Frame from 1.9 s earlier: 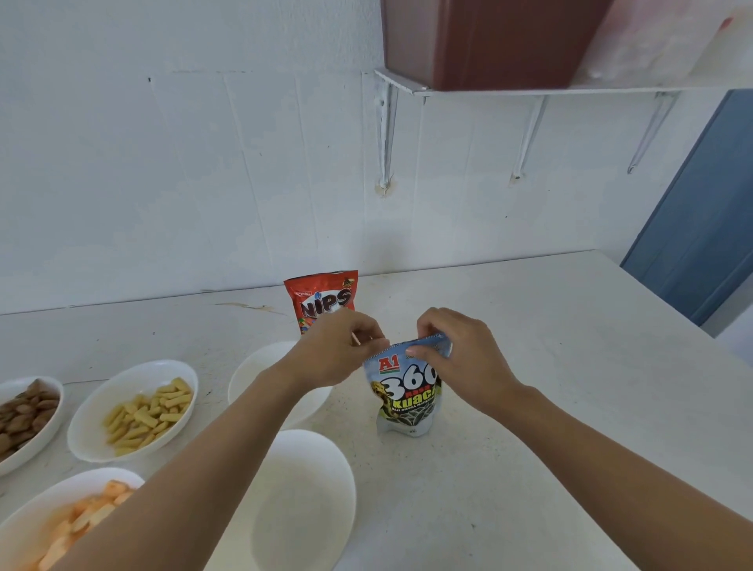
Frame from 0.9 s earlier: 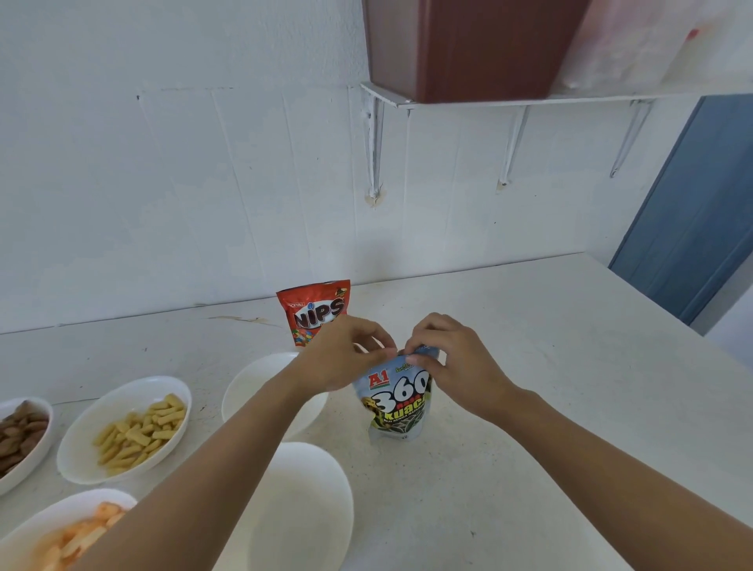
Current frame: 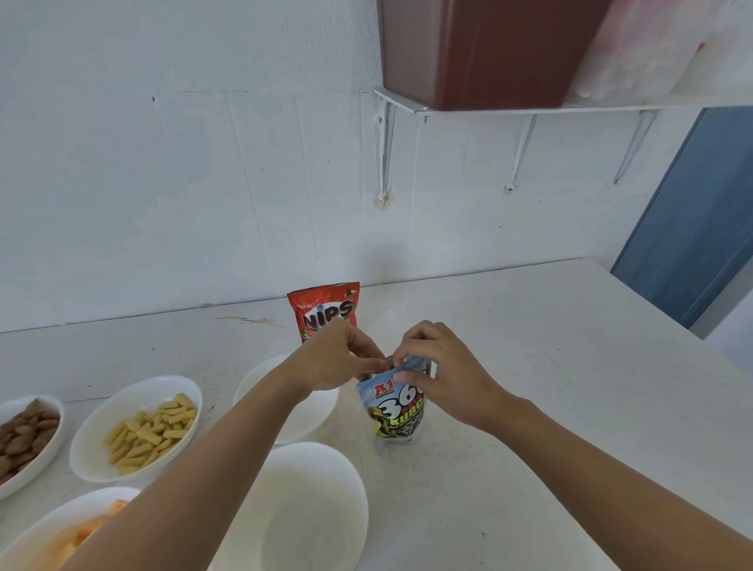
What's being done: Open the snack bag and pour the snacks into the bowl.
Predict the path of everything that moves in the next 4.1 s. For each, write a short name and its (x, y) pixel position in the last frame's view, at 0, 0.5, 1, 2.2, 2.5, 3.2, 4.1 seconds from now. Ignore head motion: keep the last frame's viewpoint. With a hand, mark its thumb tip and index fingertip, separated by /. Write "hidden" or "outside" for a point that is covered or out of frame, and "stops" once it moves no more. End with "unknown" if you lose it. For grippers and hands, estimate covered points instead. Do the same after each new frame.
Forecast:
blue and yellow 360 Kuaci seed bag: (395, 403) (390, 399) (393, 403) (399, 397) (400, 396) (405, 390) (321, 440)
left hand: (387, 359)/(389, 366) (363, 354)/(359, 360) (373, 347)/(379, 347) (378, 341)/(386, 358) (373, 339)/(374, 357) (391, 351)/(406, 343) (312, 471)/(312, 390)
right hand: (394, 372)/(394, 368) (396, 374)/(400, 371) (408, 377)/(412, 377) (393, 379)/(384, 367) (394, 371)/(391, 363) (405, 342)/(397, 343) (320, 370)/(312, 365)

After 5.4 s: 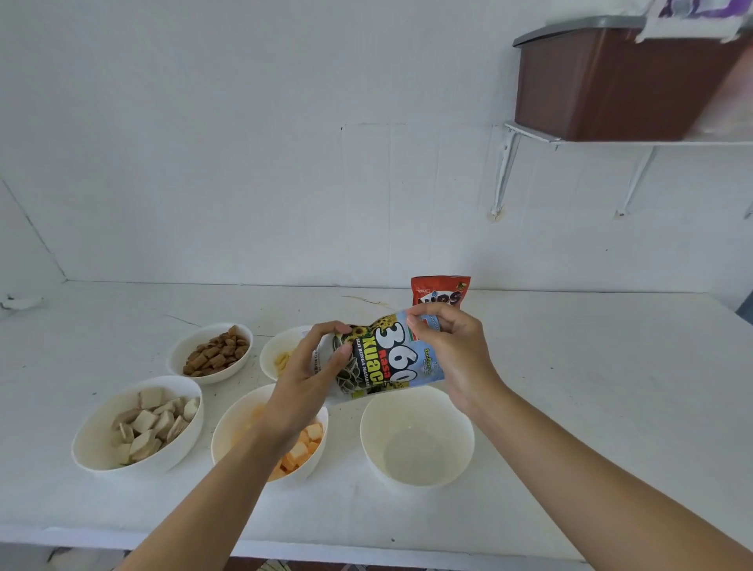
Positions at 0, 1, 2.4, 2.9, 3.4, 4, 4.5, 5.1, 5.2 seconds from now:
blue and yellow 360 Kuaci seed bag: (379, 356) (356, 393) (358, 373) (362, 373) (365, 368) (381, 367) (395, 352) (417, 368) (418, 368)
left hand: (347, 345)/(351, 334) (334, 370)/(341, 360) (339, 332)/(342, 320) (340, 340)/(348, 324) (354, 331)/(362, 318) (371, 330)/(375, 317) (396, 313)/(413, 309) (429, 328)/(448, 333) (432, 333)/(449, 335)
right hand: (410, 320)/(407, 315) (396, 384)/(400, 378) (389, 353)/(407, 358) (392, 357)/(407, 365) (398, 355)/(411, 366) (406, 356)/(421, 371) (388, 368)/(426, 336) (399, 366)/(410, 343) (399, 371)/(410, 352)

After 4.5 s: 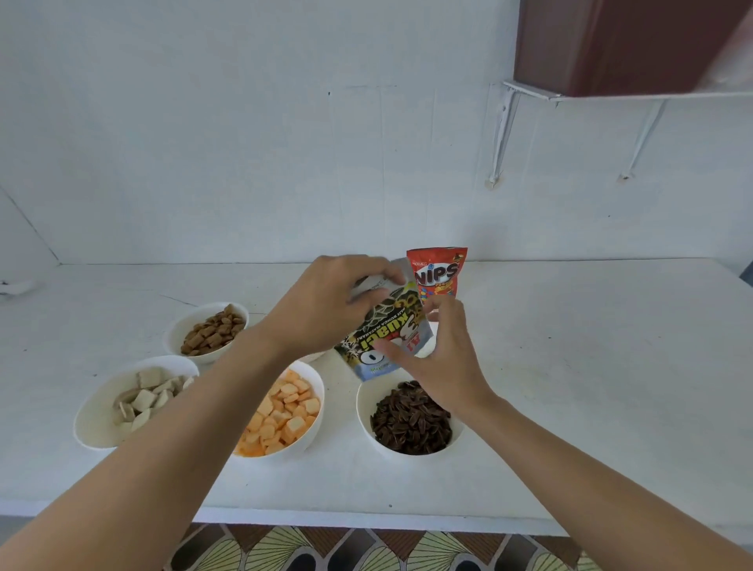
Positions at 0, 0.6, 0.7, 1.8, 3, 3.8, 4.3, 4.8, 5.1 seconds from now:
blue and yellow 360 Kuaci seed bag: (386, 326) (412, 341) (413, 341) (391, 325) (503, 338) outside outside outside outside
left hand: (385, 286)/(403, 281) (420, 301)/(439, 305) (422, 306)/(440, 307) (329, 295)/(347, 293) (487, 319)/(479, 321) outside outside outside outside
right hand: (380, 342)/(418, 309) (391, 340)/(402, 316) (391, 345)/(402, 325) (428, 351)/(428, 353) (550, 290)/(556, 284) outside outside outside outside

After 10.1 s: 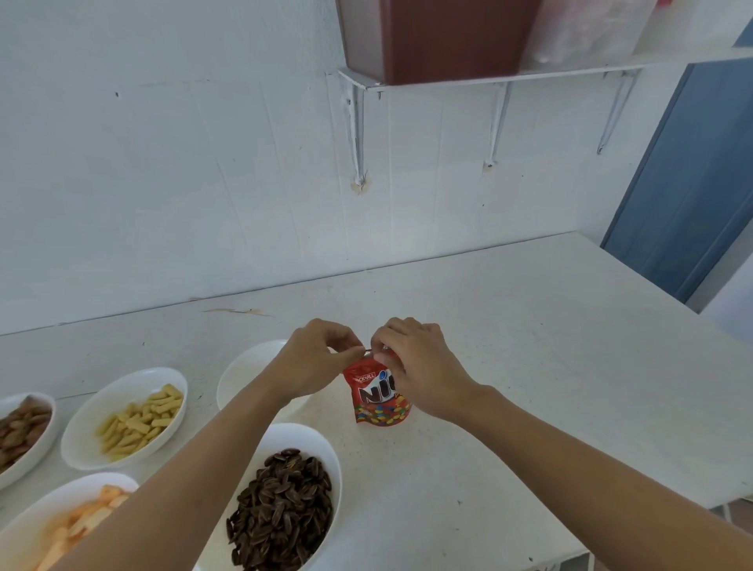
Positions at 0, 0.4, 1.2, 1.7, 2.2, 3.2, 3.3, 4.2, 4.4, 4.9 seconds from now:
red Nips candy bag: (378, 390) (374, 392) (376, 391) (376, 394) (376, 391) (395, 390) (392, 390) (379, 388) stops
left hand: (364, 342)/(364, 355) (357, 355)/(360, 361) (361, 357)/(358, 357) (364, 351)/(362, 352) (352, 334)/(349, 342) (378, 343)/(377, 351) (369, 339)/(364, 352) (357, 346)/(359, 349) (357, 338)/(357, 353) (357, 339)/(354, 364)
right hand: (378, 348)/(372, 347) (362, 358)/(364, 357) (365, 360)/(374, 353) (371, 367)/(380, 367) (375, 370)/(380, 365) (398, 366)/(384, 376) (401, 375)/(393, 381) (391, 358)/(397, 361) (394, 363)/(394, 360) (392, 363)/(389, 361)

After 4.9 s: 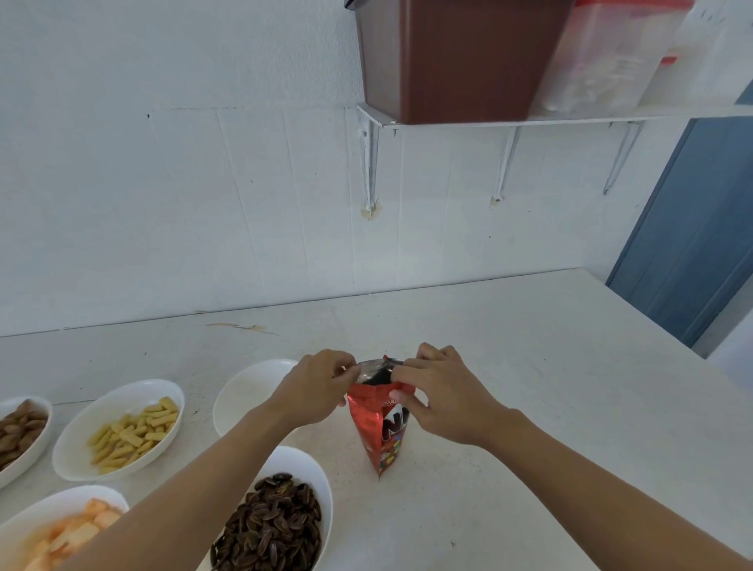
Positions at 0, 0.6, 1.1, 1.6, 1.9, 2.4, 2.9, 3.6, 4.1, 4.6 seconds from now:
red Nips candy bag: (380, 420) (384, 415) (382, 409) (379, 350) (339, 329) (248, 337) (192, 364) (169, 371) (184, 377) (174, 354)
left hand: (358, 363)/(354, 389) (362, 362)/(384, 376) (376, 412)/(383, 382) (354, 381)/(353, 338) (313, 366)/(305, 328) (215, 345)/(218, 324) (155, 365)/(157, 345) (133, 352)/(140, 343) (145, 352)/(158, 342) (127, 328)/(139, 319)
right hand: (391, 391)/(388, 388) (376, 418)/(369, 388) (379, 376)/(370, 375) (381, 298)/(380, 292) (346, 270)/(346, 269) (266, 270)/(268, 273) (211, 322)/(201, 302) (203, 353)/(200, 340) (226, 367)/(224, 356) (215, 335)/(213, 327)

